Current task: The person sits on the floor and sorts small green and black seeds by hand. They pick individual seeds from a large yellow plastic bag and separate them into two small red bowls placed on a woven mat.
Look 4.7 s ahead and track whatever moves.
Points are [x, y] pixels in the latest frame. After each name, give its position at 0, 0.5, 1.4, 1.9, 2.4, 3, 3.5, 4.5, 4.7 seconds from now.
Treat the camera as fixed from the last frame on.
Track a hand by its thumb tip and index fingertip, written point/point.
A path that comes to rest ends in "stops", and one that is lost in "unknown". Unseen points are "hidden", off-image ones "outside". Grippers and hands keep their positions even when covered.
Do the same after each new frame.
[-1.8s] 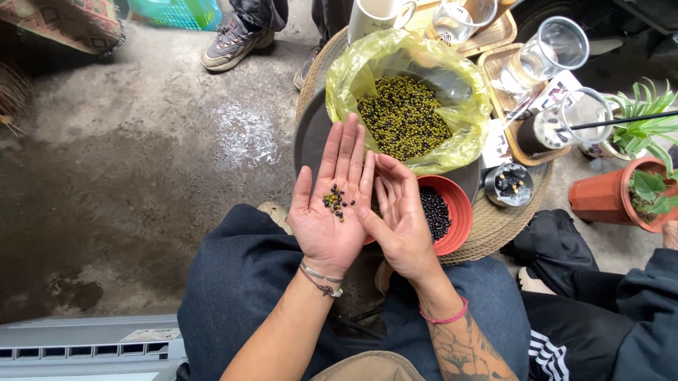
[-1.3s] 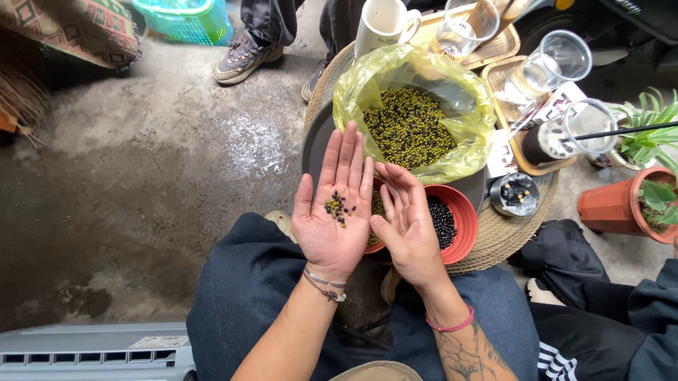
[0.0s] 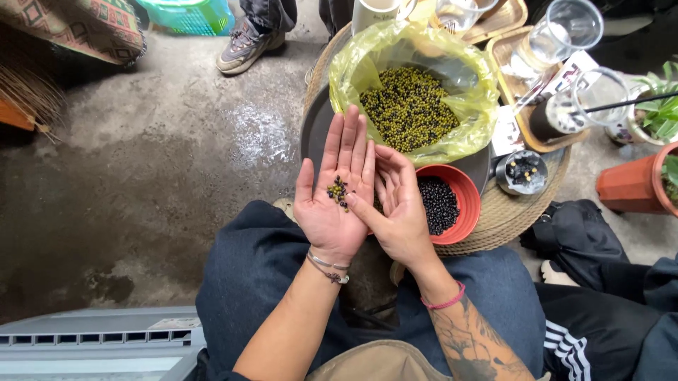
left hand: [309, 160]/[338, 117] [308, 159]/[337, 116] [304, 158]/[333, 115] [316, 158]/[343, 118] [326, 157]/[347, 121] [297, 168]/[328, 124] [301, 166]/[338, 127] [286, 159]/[325, 118] [302, 155]/[346, 119]
right hand: [350, 199]/[377, 149] [355, 198]/[377, 151] [352, 196]/[351, 180] [353, 195]/[350, 187] [405, 187]/[403, 181] [344, 211]/[347, 201] [352, 204]/[352, 204] [422, 184]/[413, 179] [382, 195]/[381, 186]

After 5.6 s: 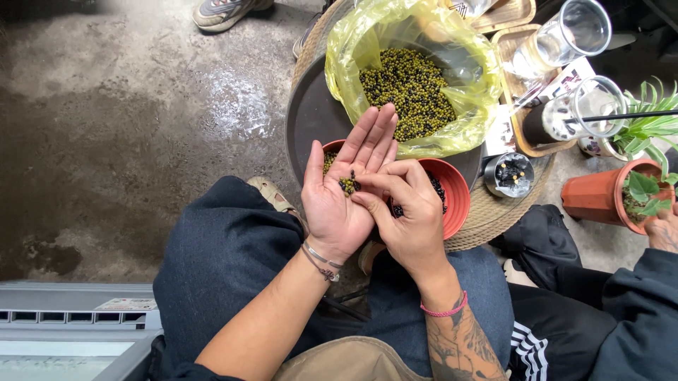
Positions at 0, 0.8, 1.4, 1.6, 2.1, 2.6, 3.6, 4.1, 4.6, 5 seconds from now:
small handful of green and black seeds: [349, 184] [345, 182] [347, 186] [348, 186] [341, 183] [322, 176] [355, 188] [332, 178] [320, 174] [332, 179]
left hand: [316, 138]/[375, 109] [312, 139]/[371, 110] [312, 141]/[371, 114] [314, 141]/[372, 114] [305, 136]/[361, 108] [288, 130]/[334, 91] [349, 152]/[379, 119] [320, 137]/[348, 102] [304, 133]/[334, 94] [311, 138]/[345, 98]
right hand: [357, 193]/[359, 176] [356, 185]/[359, 177] [369, 180]/[365, 184] [369, 180]/[367, 185] [401, 169]/[394, 175] [417, 178]/[412, 172] [371, 198]/[373, 193] [446, 173]/[449, 172] [454, 188]/[460, 190] [419, 173]/[423, 186]

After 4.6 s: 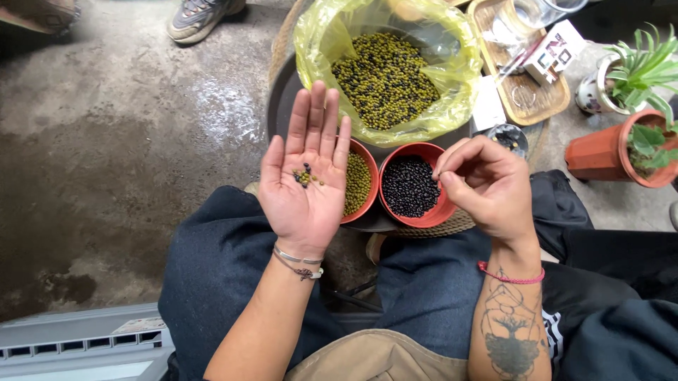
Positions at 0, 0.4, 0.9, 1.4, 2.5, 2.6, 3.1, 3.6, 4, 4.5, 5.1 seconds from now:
small handful of green and black seeds: [304, 177] [316, 180] [332, 188] [328, 183] [313, 175] [305, 172] [310, 173] [318, 175] [320, 174] [317, 175] [315, 172]
left hand: [281, 138]/[306, 93] [288, 141]/[318, 95] [316, 146]/[348, 104] [306, 142]/[339, 101] [291, 137]/[319, 95] [282, 135]/[307, 91] [288, 135]/[314, 93] [299, 138]/[327, 98] [302, 138]/[329, 99] [298, 138]/[321, 94] [298, 138]/[322, 94]
right hand: [441, 172]/[448, 174] [404, 161]/[411, 174] [339, 184]/[375, 198] [348, 185]/[374, 201] [343, 186]/[367, 194] [347, 187]/[371, 194] [348, 190]/[368, 191] [342, 196]/[331, 183] [345, 192]/[340, 187] [365, 186]/[363, 175] [349, 187]/[353, 184]

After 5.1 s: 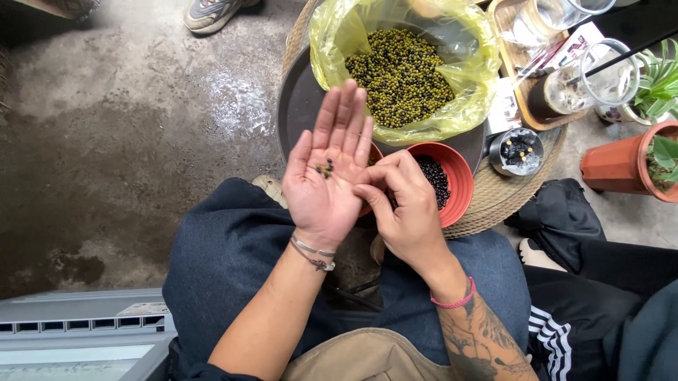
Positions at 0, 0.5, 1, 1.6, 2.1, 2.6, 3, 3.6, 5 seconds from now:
small handful of green and black seeds: [324, 168] [342, 171] [347, 175] [348, 176] [334, 173] [348, 180] [349, 180] hidden hidden
left hand: [309, 133]/[335, 89] [333, 132]/[372, 96] [341, 134]/[380, 100] [346, 137]/[383, 105] [328, 133]/[357, 94] [346, 143]/[379, 108] [344, 145]/[377, 111] [348, 146]/[380, 112] [283, 17]/outside
right hand: [358, 185]/[361, 182] [355, 176]/[351, 155] [354, 177]/[353, 166] [357, 177]/[355, 166] [433, 164]/[427, 154] [351, 191]/[351, 179] [356, 185]/[355, 181] [353, 183]/[350, 180] [519, 127]/[516, 118]

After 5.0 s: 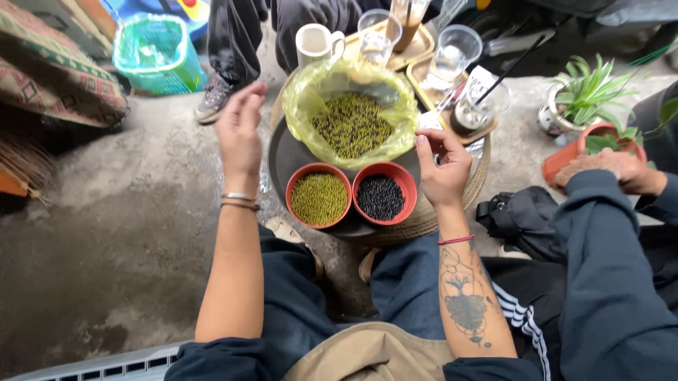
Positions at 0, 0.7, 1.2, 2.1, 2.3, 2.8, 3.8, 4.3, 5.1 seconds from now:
left hand: [257, 96]/[262, 81] [318, 86]/[311, 81] [312, 85]/[312, 71] [309, 139]/[305, 149] [304, 144]/[303, 152] [310, 136]/[306, 145] [350, 93]/[343, 106] [337, 88]/[326, 105] [342, 83]/[335, 113]
right hand: [421, 136]/[417, 130] [385, 99]/[390, 97] [403, 81]/[404, 80] [408, 123]/[414, 126] [411, 120]/[416, 121] [396, 79]/[398, 71] [368, 111]/[369, 115] [371, 110]/[371, 122] [356, 109]/[357, 121]

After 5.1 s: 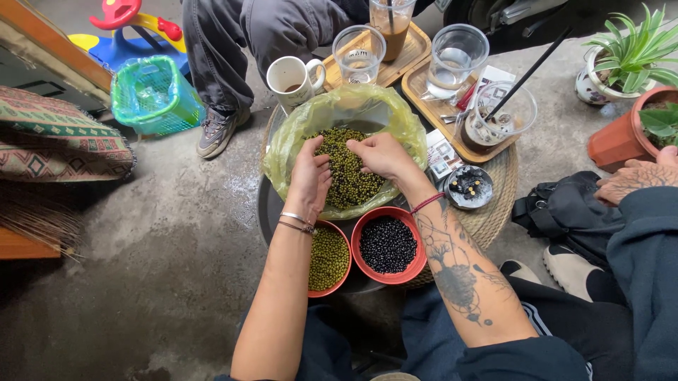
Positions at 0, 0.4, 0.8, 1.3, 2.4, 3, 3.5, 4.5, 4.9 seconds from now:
large handful of green and black seeds: hidden hidden hidden hidden hidden hidden [316, 152] [323, 154] [311, 201]
left hand: [322, 126]/[326, 150] [313, 141]/[322, 153] [308, 153]/[321, 154] [305, 154]/[320, 151] [368, 151]/[363, 137] [352, 137]/[345, 153] [305, 127]/[310, 139] [311, 133]/[318, 121] [295, 182]/[302, 169]
right hand: [348, 142]/[354, 152] [333, 145]/[341, 153] [321, 144]/[323, 152] [322, 134]/[322, 140] [354, 129]/[351, 125] [356, 130]/[352, 126] [359, 130]/[355, 125] [357, 134]/[356, 128] [347, 171]/[341, 167]

